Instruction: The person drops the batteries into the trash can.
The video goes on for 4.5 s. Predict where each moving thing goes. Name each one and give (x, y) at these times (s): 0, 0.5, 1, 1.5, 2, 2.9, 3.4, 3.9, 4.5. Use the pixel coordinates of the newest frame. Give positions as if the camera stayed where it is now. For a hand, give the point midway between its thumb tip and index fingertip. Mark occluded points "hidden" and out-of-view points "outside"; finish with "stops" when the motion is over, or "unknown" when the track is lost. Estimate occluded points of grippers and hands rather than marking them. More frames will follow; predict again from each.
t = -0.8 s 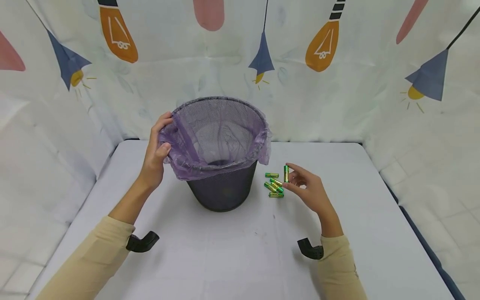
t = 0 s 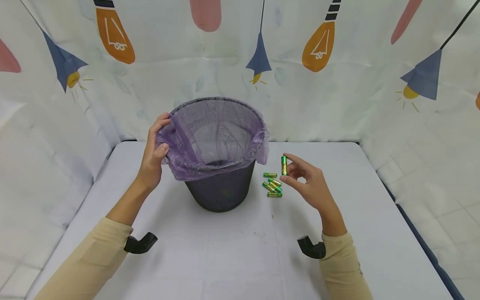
green and gold battery: (284, 166) (281, 159) (277, 151) (270, 146) (265, 143) (252, 142) hidden hidden hidden
right hand: (276, 168) (273, 161) (270, 154) (263, 148) (258, 146) (254, 147) (258, 149) (266, 152) (271, 158)

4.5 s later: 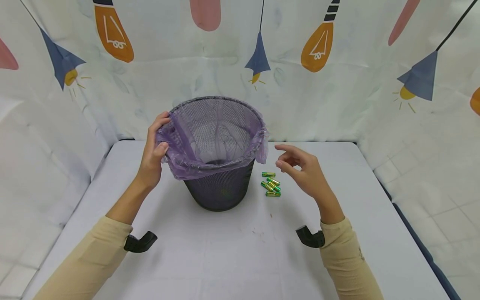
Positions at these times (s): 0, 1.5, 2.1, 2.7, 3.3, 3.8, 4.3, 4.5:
right hand: (270, 157) (273, 168) (279, 175) (275, 176) (272, 179) (271, 183) stops

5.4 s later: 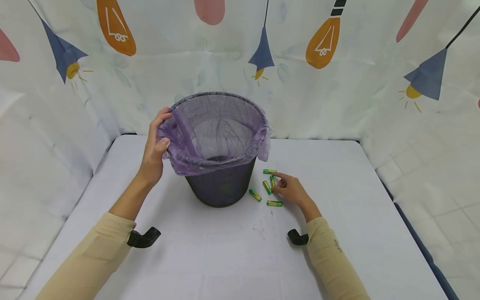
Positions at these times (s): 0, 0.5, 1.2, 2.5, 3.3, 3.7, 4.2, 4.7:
green and gold battery: (272, 182) (273, 182) (274, 180) (276, 166) (276, 160) (273, 156) (270, 152) (270, 148)
right hand: (266, 183) (265, 185) (267, 181) (269, 168) (269, 162) (267, 159) (264, 154) (264, 151)

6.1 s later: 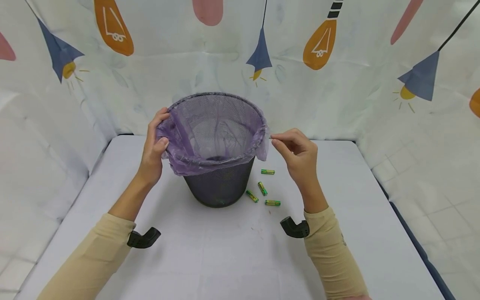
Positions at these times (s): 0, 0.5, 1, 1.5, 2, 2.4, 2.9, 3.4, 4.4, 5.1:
green and gold battery: (252, 196) (252, 196) (252, 196) (252, 196) (252, 196) (252, 196) (251, 191) (253, 191) (269, 177) (275, 171)
left hand: (158, 127) (159, 125) (160, 126) (161, 127) (161, 128) (160, 127) (159, 126) (158, 127) (165, 139) (162, 144)
right hand: (267, 140) (269, 144) (269, 158) (261, 172) (251, 180) (246, 190) (245, 192) (244, 192) (263, 177) (269, 172)

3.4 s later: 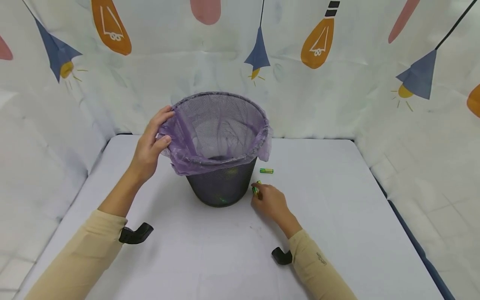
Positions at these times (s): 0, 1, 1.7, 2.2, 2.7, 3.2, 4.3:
green and gold battery: (256, 191) (272, 177) (279, 170) (286, 163) (289, 152) (283, 147) (264, 130)
left hand: (161, 125) (168, 138) (165, 142) (166, 143) (164, 131) (162, 124) (166, 125)
right hand: (246, 193) (266, 177) (272, 173) (279, 164) (278, 153) (272, 146) (258, 133)

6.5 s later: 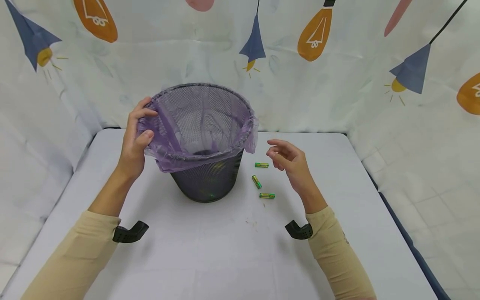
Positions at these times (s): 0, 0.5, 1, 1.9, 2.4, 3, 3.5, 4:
right hand: (262, 149) (262, 154) (261, 161) (253, 173) (251, 179) (249, 184) stops

